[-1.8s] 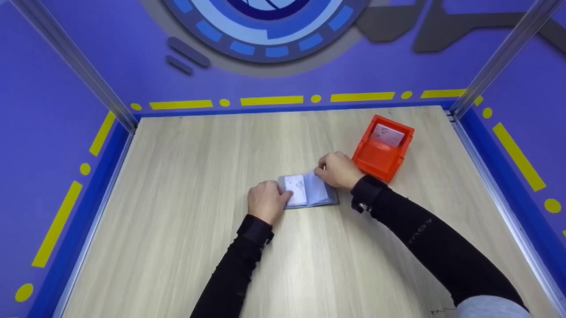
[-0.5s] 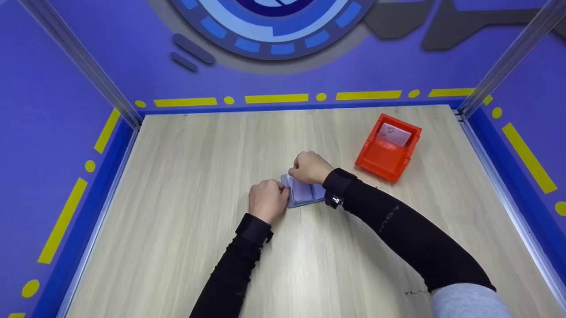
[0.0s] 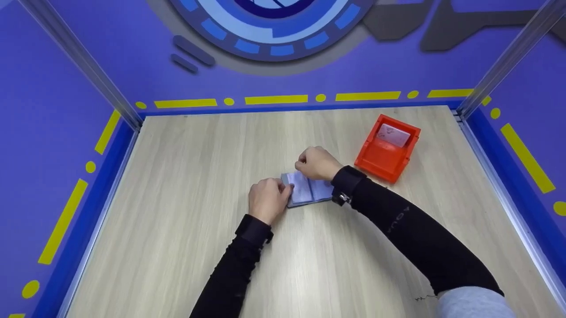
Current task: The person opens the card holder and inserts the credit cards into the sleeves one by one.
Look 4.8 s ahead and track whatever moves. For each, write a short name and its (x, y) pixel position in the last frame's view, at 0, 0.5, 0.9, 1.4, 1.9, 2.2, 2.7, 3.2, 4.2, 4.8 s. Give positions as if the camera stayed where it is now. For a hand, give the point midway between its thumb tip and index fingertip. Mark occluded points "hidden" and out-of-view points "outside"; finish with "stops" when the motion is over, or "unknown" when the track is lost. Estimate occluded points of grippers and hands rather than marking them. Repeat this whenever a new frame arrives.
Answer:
pale pink patterned card: (393, 136) (393, 136) (393, 136) (393, 136) (393, 136) (393, 136) (393, 136) (391, 135) (394, 132) (386, 124)
right hand: (304, 172) (322, 177) (320, 177) (323, 170) (351, 148) (375, 135) (402, 136) (412, 133) (415, 130) (399, 132)

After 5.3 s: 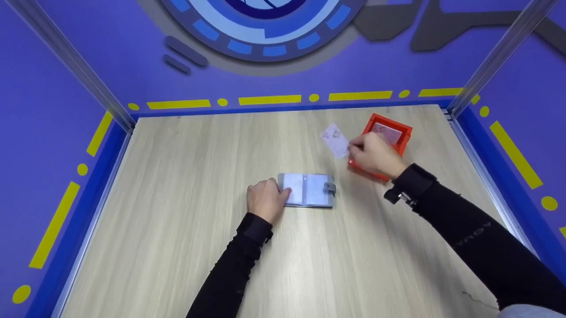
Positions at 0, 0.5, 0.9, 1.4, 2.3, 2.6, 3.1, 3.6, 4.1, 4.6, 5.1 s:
pale pink patterned card: (335, 141) (315, 179) (316, 182) (315, 181) (312, 183) (311, 183) (309, 184) (310, 184) (309, 183) (303, 184) (299, 185)
right hand: (350, 153) (329, 184) (330, 191) (331, 190) (332, 191) (328, 192) (326, 196) (326, 196) (326, 194) (322, 195) (317, 197)

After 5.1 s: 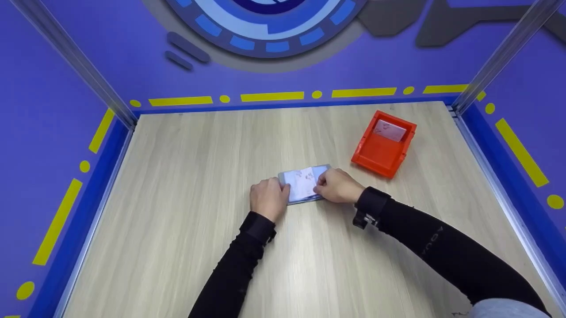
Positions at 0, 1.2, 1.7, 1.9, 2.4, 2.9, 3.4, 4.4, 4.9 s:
right hand: (320, 194) (312, 195) (320, 168) (324, 170) (325, 175) (329, 174) (326, 171) (322, 169) (309, 167)

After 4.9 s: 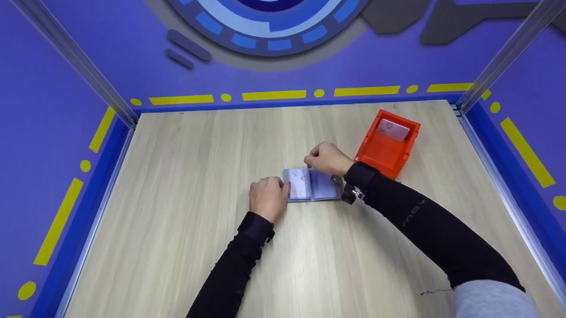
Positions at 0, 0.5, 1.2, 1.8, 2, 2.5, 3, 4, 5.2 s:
pale pink patterned card: (393, 131) (393, 131) (393, 131) (393, 131) (393, 131) (391, 130) (392, 130) (399, 120) (322, 176)
right hand: (311, 167) (301, 173) (304, 169) (376, 134) (399, 134) (409, 130) (411, 126) (412, 128) (337, 186)

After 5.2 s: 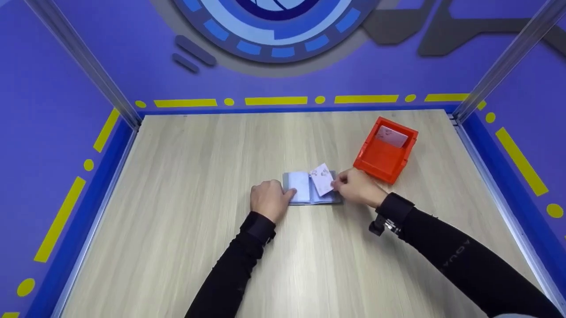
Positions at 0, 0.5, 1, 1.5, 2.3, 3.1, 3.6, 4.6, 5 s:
pale pink patterned card: (323, 179) (320, 182) (317, 183) (312, 182) (306, 184) (300, 184) (298, 184) (305, 185) (305, 185)
right hand: (336, 190) (336, 195) (334, 196) (328, 194) (324, 194) (316, 198) (313, 199) (337, 183) (343, 185)

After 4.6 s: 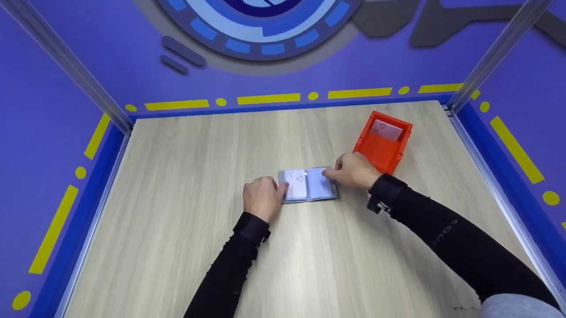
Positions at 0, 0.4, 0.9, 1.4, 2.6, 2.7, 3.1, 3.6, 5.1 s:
grey card holder with clear sleeves: (308, 185) (308, 185) (316, 184) (310, 185) (300, 180) (301, 179) (301, 180) (302, 180) (306, 159)
left hand: (285, 192) (288, 193) (295, 194) (297, 191) (283, 180) (286, 179) (289, 178) (290, 187) (291, 181)
right hand: (333, 180) (339, 181) (346, 175) (318, 169) (306, 182) (307, 183) (309, 183) (312, 180) (311, 163)

